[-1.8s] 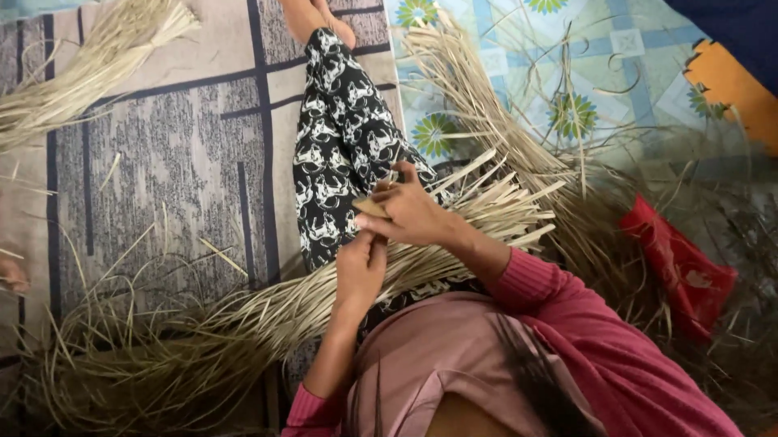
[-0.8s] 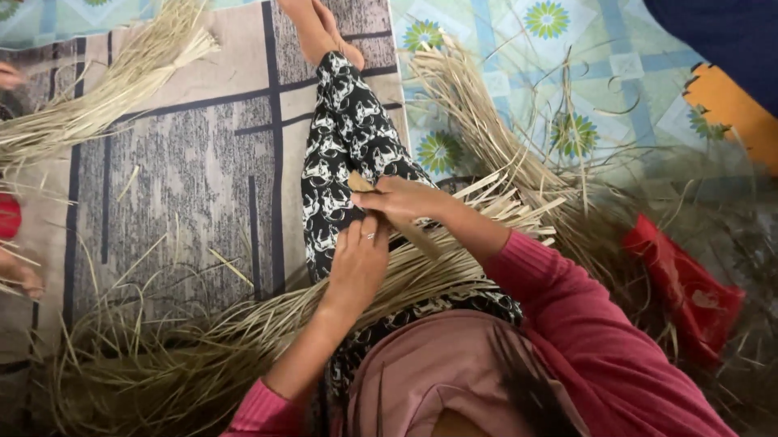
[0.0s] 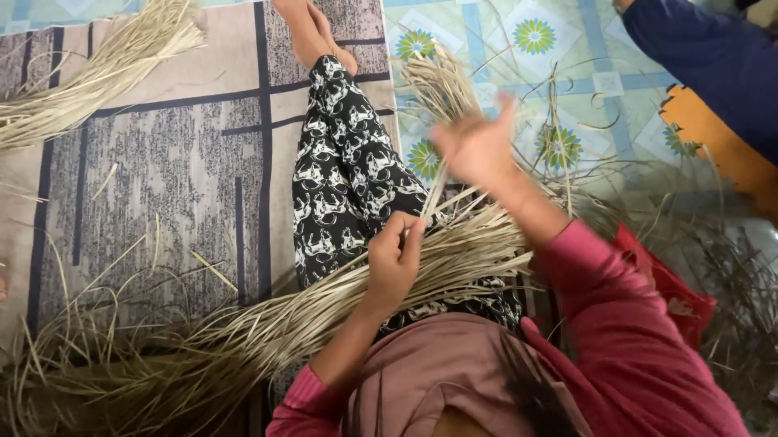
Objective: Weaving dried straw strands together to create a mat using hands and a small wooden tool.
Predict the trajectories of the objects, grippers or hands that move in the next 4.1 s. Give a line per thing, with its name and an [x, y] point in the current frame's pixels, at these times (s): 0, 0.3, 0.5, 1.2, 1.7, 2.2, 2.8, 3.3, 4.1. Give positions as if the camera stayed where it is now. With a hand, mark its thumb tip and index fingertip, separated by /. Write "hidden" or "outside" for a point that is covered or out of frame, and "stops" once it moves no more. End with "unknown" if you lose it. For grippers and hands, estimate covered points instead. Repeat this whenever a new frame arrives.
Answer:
flat wooden scraping tool: [447, 140] [482, 67] [355, 185] [434, 101] [351, 209] [420, 121] [362, 213] [353, 221] [358, 208]
small bunch of straw strands: [434, 194] [376, 187] [354, 209] [394, 202] [356, 228] [394, 207] [361, 236] [353, 240] [358, 233]
left hand: [423, 220]/[429, 237] [361, 203]/[366, 208] [352, 211]/[348, 207] [366, 261]/[373, 270] [355, 236]/[360, 230] [375, 259]/[383, 269] [360, 245]/[358, 238] [353, 252]/[355, 245] [361, 239]/[362, 242]
right hand: [424, 130]/[447, 141] [487, 48]/[489, 50] [343, 192]/[340, 185] [419, 86]/[439, 109] [338, 215]/[358, 223] [410, 109]/[410, 116] [352, 223]/[363, 230] [338, 227]/[355, 232] [341, 217]/[360, 218]

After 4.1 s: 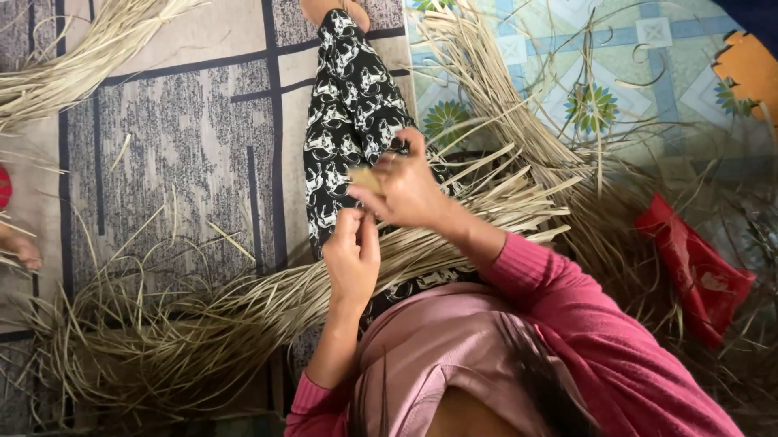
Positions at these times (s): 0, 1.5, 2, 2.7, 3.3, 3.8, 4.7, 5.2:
flat wooden scraping tool: [367, 182] [485, 54] [383, 185] [481, 73] [425, 117] [532, 25] [375, 173] [366, 155]
small bunch of straw strands: [367, 209] [431, 162] [386, 206] [433, 173] [410, 167] [377, 106] [418, 166] [373, 191]
left hand: [370, 215]/[372, 219] [388, 229]/[391, 238] [388, 213]/[394, 204] [385, 231]/[394, 235] [391, 195]/[395, 199] [335, 144]/[339, 120] [353, 187]/[356, 182] [375, 202]/[376, 217]
right hand: [348, 192]/[369, 192] [477, 42]/[491, 67] [373, 194]/[398, 201] [463, 62]/[495, 99] [411, 112]/[412, 105] outside [338, 164]/[367, 175] [356, 155]/[372, 164]

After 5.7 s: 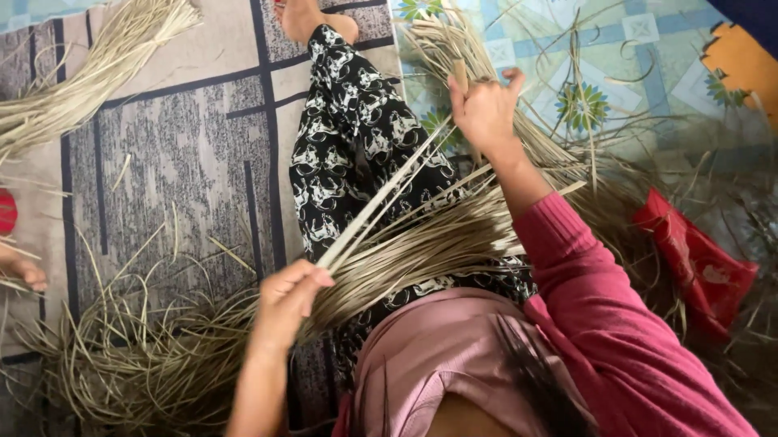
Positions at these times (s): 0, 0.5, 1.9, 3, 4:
flat wooden scraping tool: [466, 97] [346, 206] [373, 200] [455, 115] [500, 117]
small bunch of straw strands: [387, 194] [354, 226] [374, 222] [362, 189] [377, 178]
left hand: [321, 272]/[327, 280] [359, 236]/[351, 218] [377, 229]/[373, 226] [357, 210]/[365, 211] [356, 221]/[363, 228]
right hand: [450, 76]/[462, 117] [333, 211]/[355, 211] [359, 207]/[377, 210] [442, 100]/[460, 133] [473, 96]/[490, 123]

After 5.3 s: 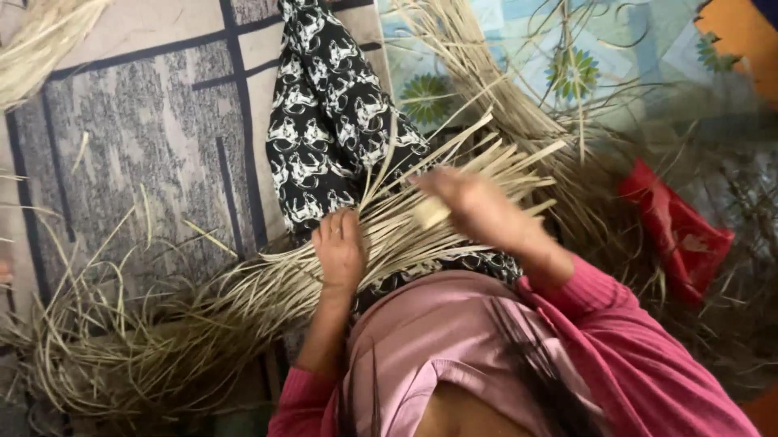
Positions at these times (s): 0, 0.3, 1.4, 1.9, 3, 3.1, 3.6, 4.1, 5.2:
flat wooden scraping tool: [435, 210] [458, 214] [352, 162] [362, 133] [360, 188] [361, 187] [403, 72] [396, 95] [475, 38]
small bunch of straw strands: [379, 172] [347, 159] [345, 184] [366, 173] [342, 180] [344, 182] [369, 153] [352, 147] [332, 138]
left hand: [357, 223]/[355, 211] [330, 208]/[335, 210] [348, 189]/[348, 196] [366, 188]/[368, 200] [336, 168]/[339, 180] [336, 174]/[338, 184] [350, 193]/[367, 202] [328, 185]/[340, 198] [316, 176]/[338, 183]
right hand: [447, 191]/[415, 183] [434, 216]/[411, 197] [332, 173]/[351, 167] [343, 127]/[360, 133] [329, 169]/[335, 165] [330, 176]/[348, 174] [381, 46]/[389, 69] [412, 57]/[361, 62] outside

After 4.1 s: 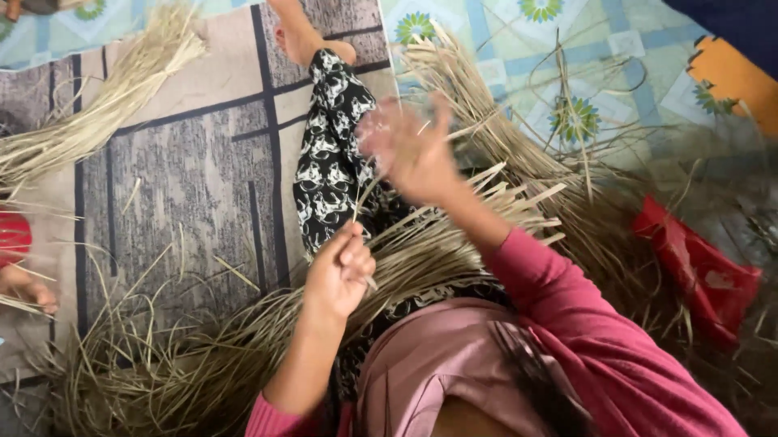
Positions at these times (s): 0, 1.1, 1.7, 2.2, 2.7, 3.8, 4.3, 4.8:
flat wooden scraping tool: [404, 152] [470, 107] [442, 206] [412, 178] [513, 45] [355, 196] [429, 92] [386, 246]
small bunch of straw strands: [367, 194] [351, 187] [370, 188] [384, 220] [426, 185] [370, 242] [403, 221] [355, 233]
left hand: [347, 226]/[357, 237] [337, 219]/[355, 224] [357, 221]/[368, 226] [375, 227]/[388, 229] [382, 263]/[395, 276] [371, 253]/[367, 256] [377, 288]/[378, 301] [359, 231]/[370, 237]
right hand: [416, 123]/[375, 128] [506, 64]/[457, 76] [409, 224]/[376, 221] [374, 176]/[391, 182] [482, 57]/[497, 60] [352, 223]/[376, 231] [418, 103]/[431, 127] [357, 226]/[347, 214]

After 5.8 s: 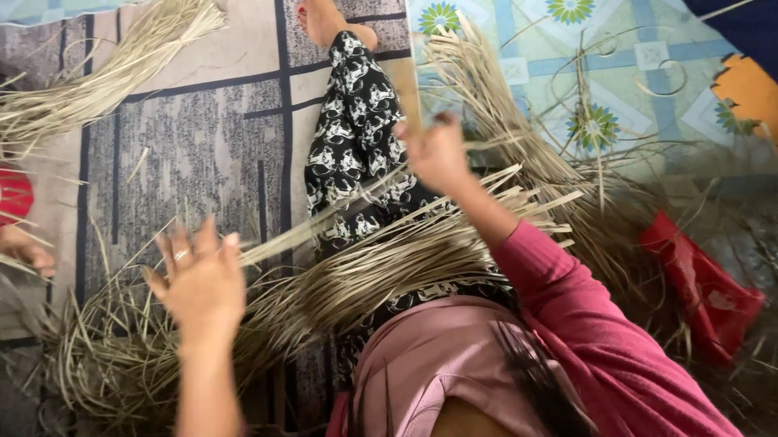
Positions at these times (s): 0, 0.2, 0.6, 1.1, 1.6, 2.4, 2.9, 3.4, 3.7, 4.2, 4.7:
flat wooden scraping tool: [413, 127] [343, 164] [349, 179] [447, 61] [361, 179] [378, 225] [452, 113] [482, 60] [399, 162] [380, 175] [490, 69]
small bunch of straw strands: [334, 212] [332, 225] [367, 220] [408, 186] [374, 218] [355, 225] [399, 203] [406, 197] [394, 217] [391, 226] [418, 211]
left hand: [228, 235]/[225, 229] [344, 225]/[344, 217] [372, 229]/[372, 223] [371, 261]/[379, 263] [378, 230]/[384, 224] [357, 211]/[361, 216] [380, 232]/[389, 240] [386, 217]/[393, 228] [398, 226]/[394, 231] [389, 237]/[391, 231] [393, 240]/[392, 251]
right hand: [399, 129]/[412, 145] [335, 178]/[358, 194] [348, 192]/[367, 201] [437, 70]/[447, 28] [356, 202]/[387, 212] [360, 216]/[348, 198] [426, 111]/[467, 79] [460, 98]/[435, 77] [390, 187]/[375, 199] [374, 197]/[389, 200] [475, 83]/[476, 109]

